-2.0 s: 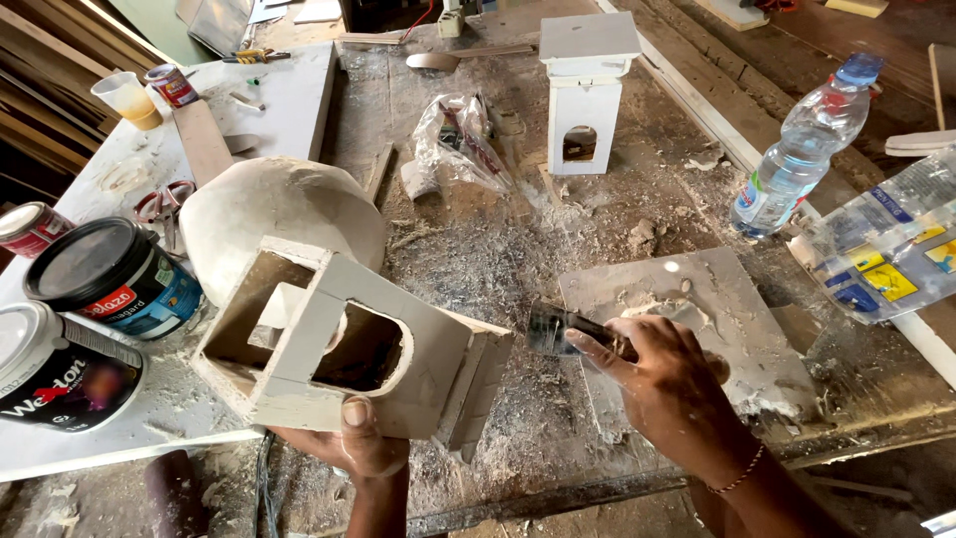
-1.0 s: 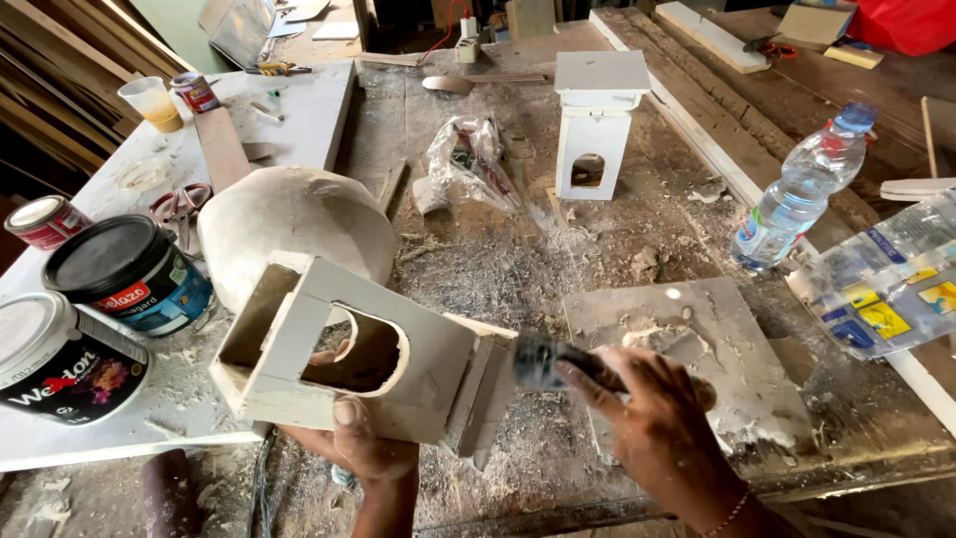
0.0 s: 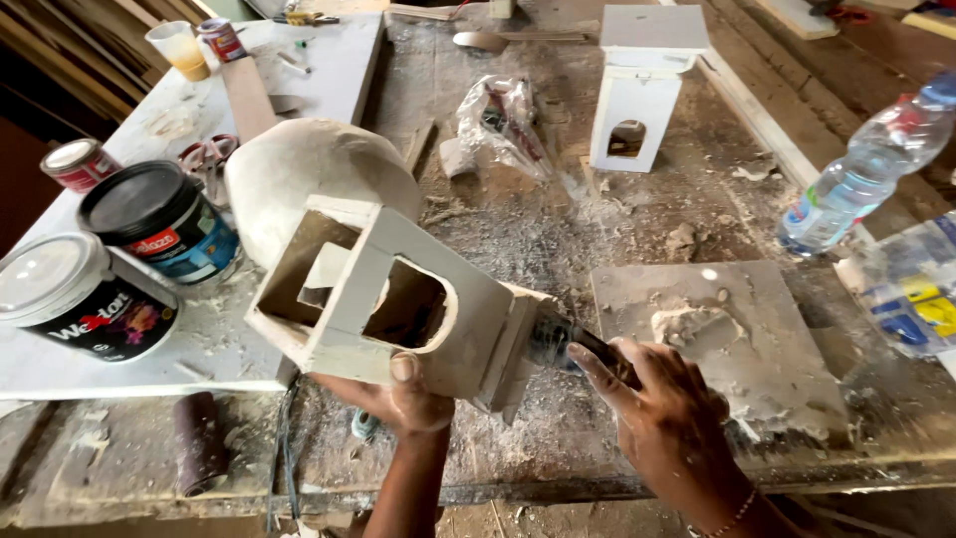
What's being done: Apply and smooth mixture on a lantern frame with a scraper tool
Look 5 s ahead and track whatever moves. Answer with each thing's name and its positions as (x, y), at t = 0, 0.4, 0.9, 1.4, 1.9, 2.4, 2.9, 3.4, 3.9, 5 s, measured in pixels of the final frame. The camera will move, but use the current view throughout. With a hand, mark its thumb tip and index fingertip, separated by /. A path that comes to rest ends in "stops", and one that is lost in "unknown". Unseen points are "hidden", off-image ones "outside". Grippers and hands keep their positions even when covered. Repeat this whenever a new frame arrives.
white lantern frame with arched windows: (400, 311) (370, 304) (398, 300) (428, 301) (398, 308) (381, 308) (410, 304) (424, 304) (407, 308) (479, 313)
metal scraper with brown handle: (583, 350) (536, 424) (653, 358) (636, 356) (601, 345) (545, 419) (593, 367) (583, 361) (587, 348) (661, 353)
left hand: (402, 363)/(293, 328) (371, 355)/(274, 371) (326, 309)/(338, 306) (372, 302)/(373, 299) (353, 302)/(341, 302) (349, 303)/(318, 306) (352, 305)/(357, 303) (372, 309)/(371, 301) (375, 316)/(344, 301) (404, 280)/(443, 277)
right hand: (628, 388)/(581, 347) (567, 475)/(529, 417) (673, 376)/(643, 354) (646, 381)/(632, 345) (671, 409)/(592, 358) (557, 453)/(586, 443) (643, 412)/(598, 362) (649, 400)/(582, 364) (671, 391)/(591, 339) (715, 392)/(680, 347)

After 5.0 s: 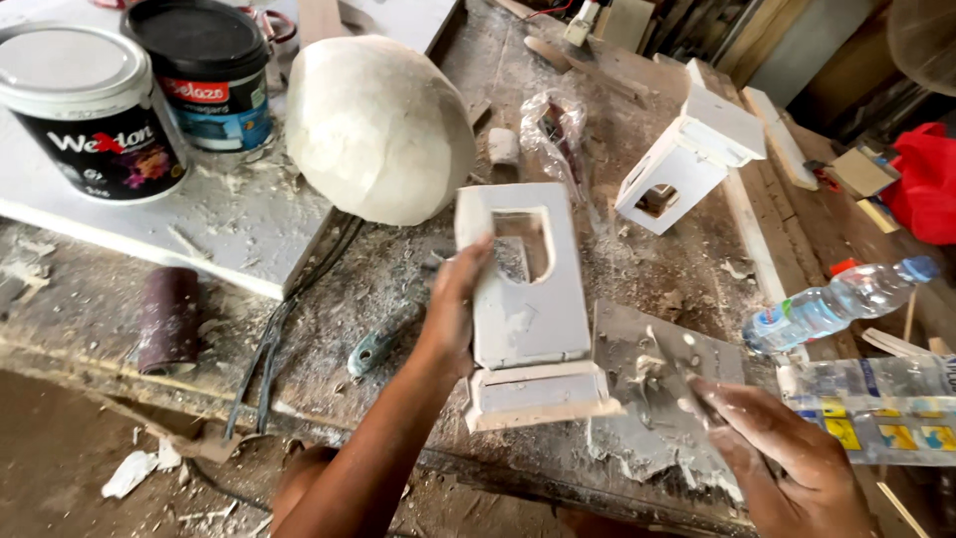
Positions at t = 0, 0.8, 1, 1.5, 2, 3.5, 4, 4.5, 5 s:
white lantern frame with arched windows: (530, 299) (561, 325) (540, 320) (515, 285) (491, 278) (480, 262) (461, 249) (461, 255) (484, 260)
metal scraper with brown handle: (687, 392) (595, 417) (630, 418) (652, 401) (599, 376) (590, 387) (651, 404) (643, 380) (603, 390)
left hand: (487, 242)/(496, 252) (546, 272)/(526, 277) (519, 261)/(496, 265) (479, 247)/(455, 241) (461, 253)/(428, 245) (463, 246)/(400, 247) (467, 240)/(385, 274) (456, 249)/(370, 318) (483, 254)/(373, 276)
right hand: (722, 438)/(711, 391) (634, 456)/(599, 418) (686, 452)/(646, 415) (692, 454)/(664, 399) (659, 436)/(614, 371) (646, 459)/(599, 381) (655, 436)/(678, 367) (639, 426)/(664, 352) (666, 437)/(616, 384)

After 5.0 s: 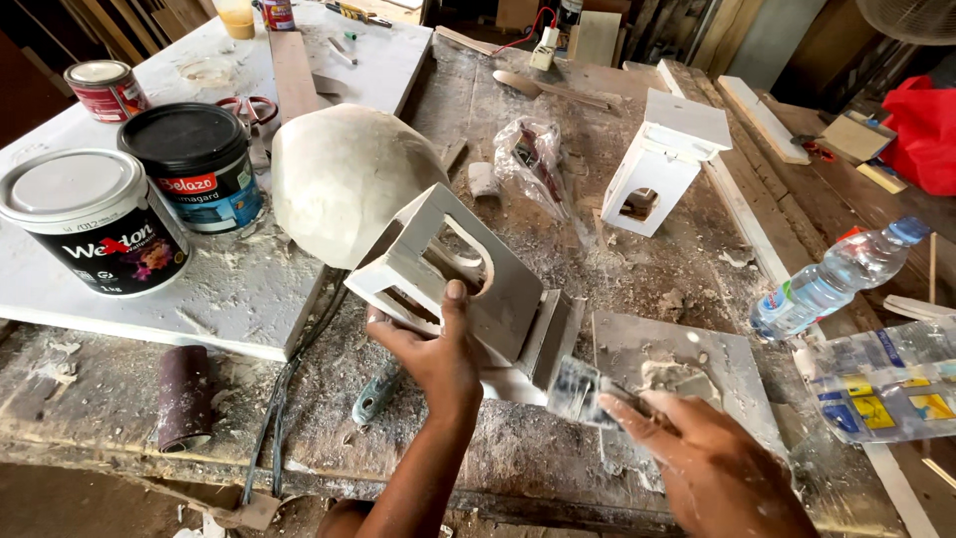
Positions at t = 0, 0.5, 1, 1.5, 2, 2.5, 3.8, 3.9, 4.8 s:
white lantern frame with arched windows: (463, 291) (469, 306) (474, 308) (468, 303) (472, 304) (479, 311) (483, 316) (471, 308) (442, 297)
metal scraper with brown handle: (600, 400) (625, 374) (629, 369) (563, 491) (591, 411) (598, 397) (679, 359) (668, 354) (557, 535)
left hand: (455, 287)/(365, 324) (453, 291)/(398, 291) (452, 297)/(407, 285) (450, 291)/(406, 294) (455, 293)/(403, 286) (451, 295)/(423, 289) (435, 291)/(423, 280) (437, 300)/(404, 274) (416, 306)/(364, 288)
right hand: (671, 439)/(610, 393) (696, 433)/(626, 370) (706, 430)/(640, 363) outside/(569, 463) (646, 471)/(596, 415) (658, 437)/(606, 398) (714, 412)/(685, 357) (707, 418)/(673, 358) outside/(561, 519)

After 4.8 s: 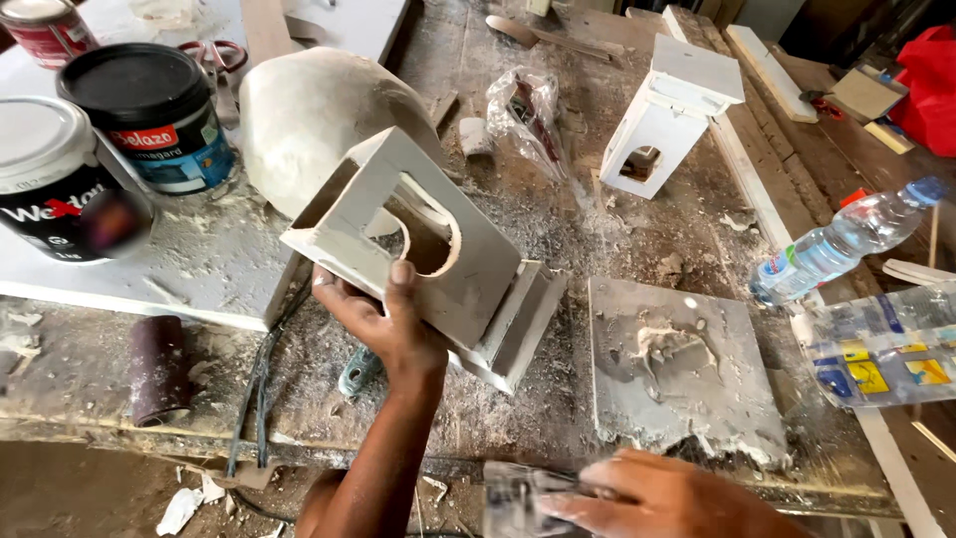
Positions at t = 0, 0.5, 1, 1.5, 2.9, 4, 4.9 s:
white lantern frame with arched windows: (426, 259) (418, 274) (427, 287) (426, 285) (436, 296) (427, 295) (435, 290)
metal scraper with brown handle: (545, 501) (743, 345) (612, 413) (603, 406) (738, 386) (722, 397) (555, 414)
left hand: (395, 268)/(340, 249) (322, 294)/(358, 249) (334, 308)/(385, 245) (348, 307)/(376, 232) (344, 281)/(430, 200) (350, 281)/(435, 210) (347, 271)/(372, 270)
right hand: (602, 523)/(550, 486) (773, 381)/(718, 363) (649, 502)/(617, 407) (663, 485)/(619, 397) (768, 441)/(742, 401) (776, 435)/(733, 400) (599, 486)/(560, 411)

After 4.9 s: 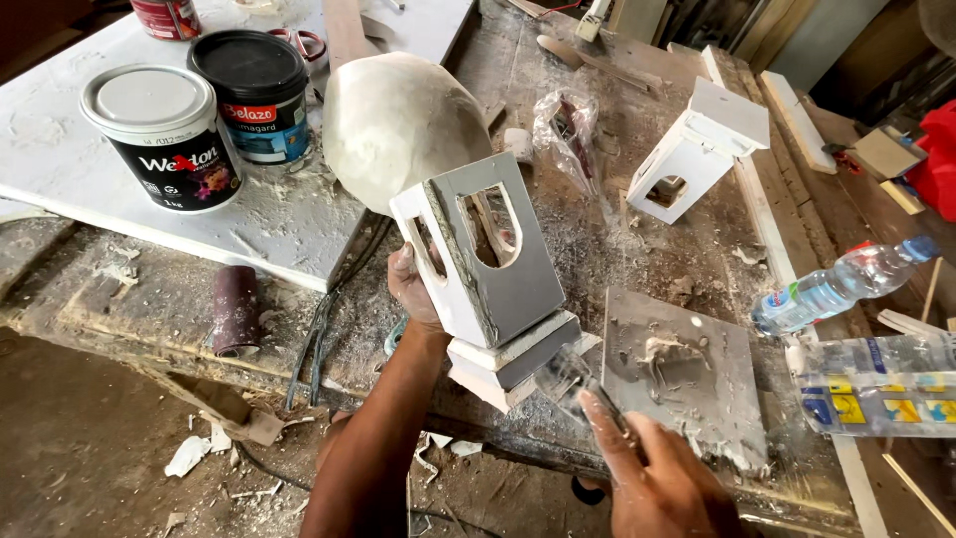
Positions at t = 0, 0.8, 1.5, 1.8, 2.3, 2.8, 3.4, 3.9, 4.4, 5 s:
metal scraper with brown handle: (583, 392) (737, 394) (731, 406) (657, 416) (589, 403) (619, 391) (629, 397) (612, 358) (638, 353) (641, 345)
left hand: (412, 250)/(435, 252) (411, 255)/(438, 211) (414, 256)/(456, 227) (427, 265)/(462, 253) (427, 266)/(446, 265) (408, 261)/(435, 231) (402, 261)/(433, 228) (402, 268)/(427, 241) (399, 280)/(398, 258) (396, 277)/(406, 244)
right hand: (613, 457)/(589, 388) (777, 453)/(751, 396) (754, 436)/(730, 401) (698, 465)/(672, 413) (656, 456)/(590, 412) (702, 460)/(628, 403) (705, 463)/(636, 407) (682, 428)/(618, 362) (707, 425)/(641, 356) (707, 415)/(644, 351)

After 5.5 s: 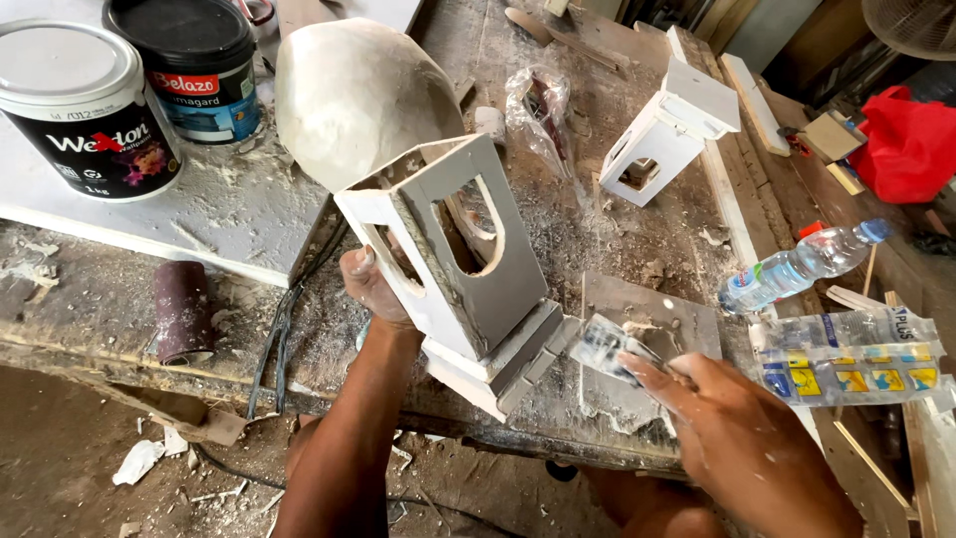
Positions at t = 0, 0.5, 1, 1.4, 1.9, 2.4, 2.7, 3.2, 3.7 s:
metal scraper with brown handle: (620, 354) (620, 363) (608, 369) (585, 364) (584, 366) (580, 380) (599, 388) (597, 391) (612, 377)
left hand: (372, 264)/(389, 214) (378, 273)/(396, 205) (377, 262)/(404, 214) (382, 257)/(412, 220) (383, 254)/(410, 209) (386, 259)/(412, 219) (381, 250)/(408, 207) (384, 251)/(410, 221) (380, 251)/(410, 195)
right hand: (695, 420)/(624, 360) (703, 440)/(624, 373) (688, 435)/(614, 383) (673, 433)/(597, 378) (678, 442)/(593, 378) (665, 445)/(589, 392) (681, 465)/(605, 399) (671, 472)/(604, 400) (685, 458)/(616, 390)

